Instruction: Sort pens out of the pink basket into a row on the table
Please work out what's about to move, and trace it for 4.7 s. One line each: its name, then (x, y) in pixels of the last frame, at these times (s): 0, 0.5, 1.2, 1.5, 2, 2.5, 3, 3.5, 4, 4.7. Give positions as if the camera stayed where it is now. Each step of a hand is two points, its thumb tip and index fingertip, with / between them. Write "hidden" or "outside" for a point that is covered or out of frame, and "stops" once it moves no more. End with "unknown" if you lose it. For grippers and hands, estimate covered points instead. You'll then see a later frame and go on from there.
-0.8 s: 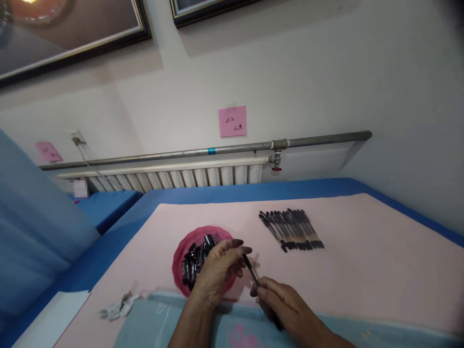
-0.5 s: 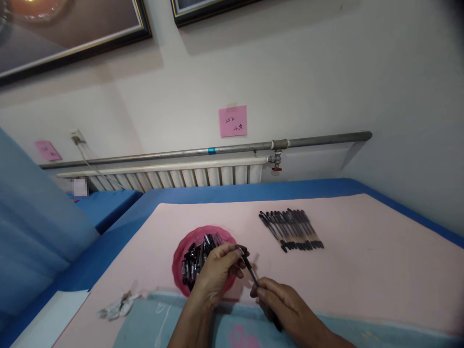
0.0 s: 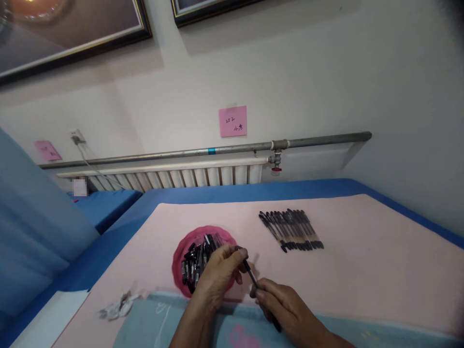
black gel pen with clear barrel: (260, 290) (260, 290) (258, 291) (259, 293) (259, 284) (258, 287) (256, 292) (253, 295) (260, 277) (276, 255)
black and clear pen cap: hidden hidden hidden hidden hidden hidden (210, 249) (228, 256) (245, 246) (266, 235)
left hand: (245, 249)/(245, 255) (245, 251)/(243, 255) (247, 253)/(243, 258) (248, 254)/(247, 256) (194, 243)/(197, 243) (211, 260)/(209, 262) (214, 245)/(214, 247) (229, 252)/(226, 252) (240, 254)/(238, 255) (229, 250)/(230, 252)
right hand: (255, 287)/(262, 308) (256, 286)/(262, 306) (254, 289)/(263, 309) (254, 288)/(261, 309) (255, 281)/(258, 300) (253, 283)/(258, 302) (252, 292)/(257, 310) (251, 297)/(256, 314) (259, 278)/(263, 292) (283, 268)/(272, 259)

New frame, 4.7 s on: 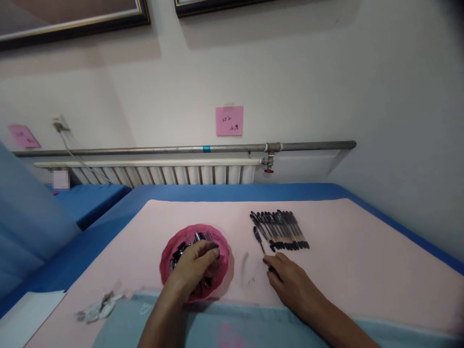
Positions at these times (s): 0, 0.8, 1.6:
black gel pen with clear barrel: (265, 253) (259, 236) (259, 238)
black and clear pen cap: (257, 234) (252, 223) (251, 225)
left hand: (220, 249)/(220, 250) (194, 238)/(194, 242) (202, 255)/(201, 259)
right hand: (271, 266)/(260, 257) (266, 253)/(258, 245) (258, 267)/(251, 268)

